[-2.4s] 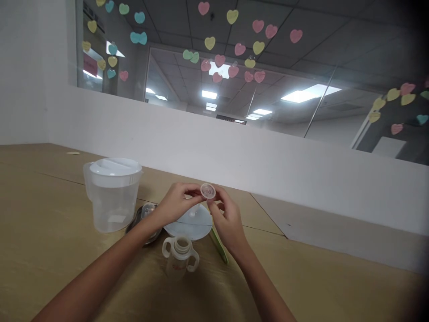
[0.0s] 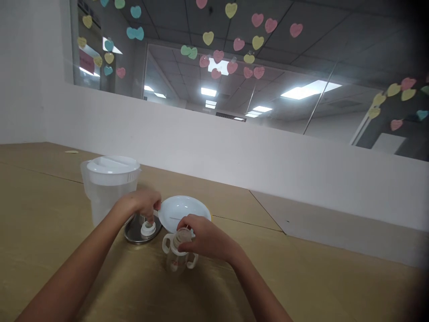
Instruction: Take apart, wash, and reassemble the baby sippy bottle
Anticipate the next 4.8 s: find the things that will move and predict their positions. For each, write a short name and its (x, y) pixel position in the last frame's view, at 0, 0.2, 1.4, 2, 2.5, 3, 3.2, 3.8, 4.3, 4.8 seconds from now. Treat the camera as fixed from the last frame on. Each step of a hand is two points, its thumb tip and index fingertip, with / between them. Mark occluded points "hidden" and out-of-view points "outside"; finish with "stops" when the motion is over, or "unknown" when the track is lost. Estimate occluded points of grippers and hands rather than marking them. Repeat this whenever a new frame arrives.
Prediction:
white screw collar ring: (148, 229) (148, 229) (148, 229) (148, 229) (148, 229) (147, 225) (149, 212) (213, 208) (212, 214) (197, 229)
left hand: (151, 224)/(158, 210) (148, 224)/(155, 211) (148, 209)/(155, 201) (146, 209)/(148, 208) (149, 220)/(153, 221) (147, 221)/(153, 220) (147, 206)/(153, 208) (204, 207)/(207, 207) (202, 209)/(208, 211) (182, 231)/(186, 212)
right hand: (182, 249)/(178, 235) (180, 255)/(179, 235) (184, 244)/(184, 226) (184, 237)/(186, 225) (186, 231)/(187, 223) (187, 231)/(188, 223) (187, 226)/(188, 219) (203, 209)/(206, 179) (201, 212)/(204, 185) (183, 226)/(188, 216)

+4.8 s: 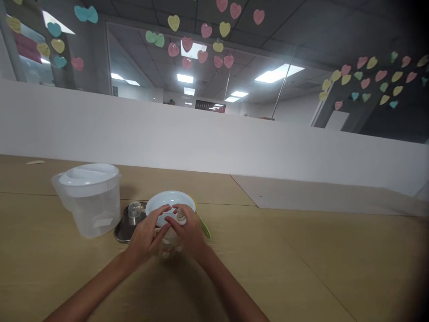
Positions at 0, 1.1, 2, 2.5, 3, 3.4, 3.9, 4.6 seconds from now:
white screw collar ring: (180, 217) (168, 229) (168, 232) (168, 231) (169, 229) (169, 230) (170, 227) (174, 228)
left hand: (167, 222)/(169, 205) (163, 237)/(163, 215) (169, 245)/(164, 218) (171, 244)/(164, 225) (163, 234)/(164, 219) (169, 242)/(167, 222) (169, 244)/(166, 214) (157, 242)/(153, 209)
right hand: (168, 217)/(171, 208) (160, 235)/(164, 218) (169, 235)/(172, 216) (180, 231)/(180, 222) (156, 258)/(146, 248) (173, 237)/(179, 219) (167, 232)/(176, 213) (165, 231)/(176, 218)

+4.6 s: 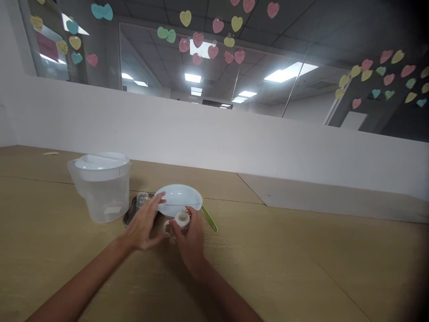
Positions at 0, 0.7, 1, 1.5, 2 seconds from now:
clear dome bottle cap: (142, 200) (143, 200) (144, 201) (146, 205) (164, 196)
left hand: (166, 230)/(164, 197) (150, 209)/(152, 203) (150, 207)/(149, 200) (150, 208)/(146, 208) (159, 204)/(153, 197)
right hand: (175, 220)/(185, 209) (173, 223)/(181, 214) (173, 222)/(179, 214) (173, 223)/(178, 216) (175, 223)/(189, 206)

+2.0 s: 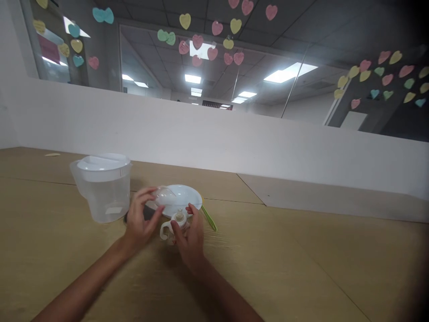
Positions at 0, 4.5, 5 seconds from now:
clear dome bottle cap: (164, 196) (181, 212) (181, 212)

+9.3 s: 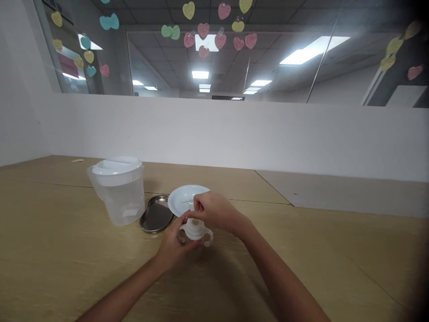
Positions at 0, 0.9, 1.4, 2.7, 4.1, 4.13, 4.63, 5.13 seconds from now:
clear silicone nipple: (195, 221) (217, 175) (198, 194) (207, 189) (202, 187) (203, 187) (200, 186) (201, 209)
white screw collar ring: (195, 228) (214, 179) (195, 198) (203, 191) (195, 188) (195, 188) (181, 189) (183, 206)
left hand: (199, 241)/(194, 214) (200, 241)/(191, 214) (177, 218)/(186, 212) (180, 213)/(185, 204) (202, 195)/(202, 181) (202, 195)/(202, 181) (188, 194)/(187, 184) (187, 208)/(182, 207)
right hand: (190, 212)/(198, 214) (222, 171)/(217, 170) (200, 189)/(199, 189) (209, 182)/(209, 186) (203, 188)/(201, 185) (203, 187)/(200, 185) (201, 188)/(201, 188) (204, 213)/(203, 207)

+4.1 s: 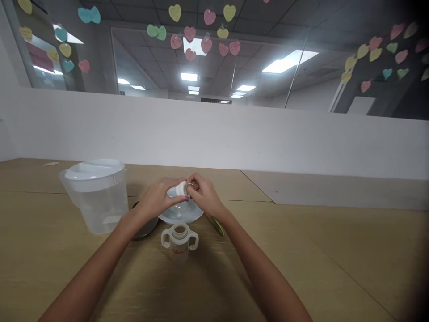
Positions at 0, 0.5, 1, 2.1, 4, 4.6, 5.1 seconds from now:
clear silicone nipple: (188, 188) (187, 188) (188, 210) (181, 214) stops
white screw collar ring: (181, 190) (168, 191) (170, 208) stops
clear pitcher with white lid: (99, 196) (99, 196) (99, 196) (108, 190) hidden hidden (102, 194)
left hand: (188, 196)/(188, 182) (175, 196)/(174, 186) (174, 210)/(170, 209) (78, 163)/(86, 168) unknown
right hand: (190, 188)/(187, 186) (188, 189)/(188, 189) (192, 214)/(191, 208) (196, 185)/(192, 189) (204, 176)/(200, 182) (203, 176)/(200, 183) (207, 180)/(205, 185)

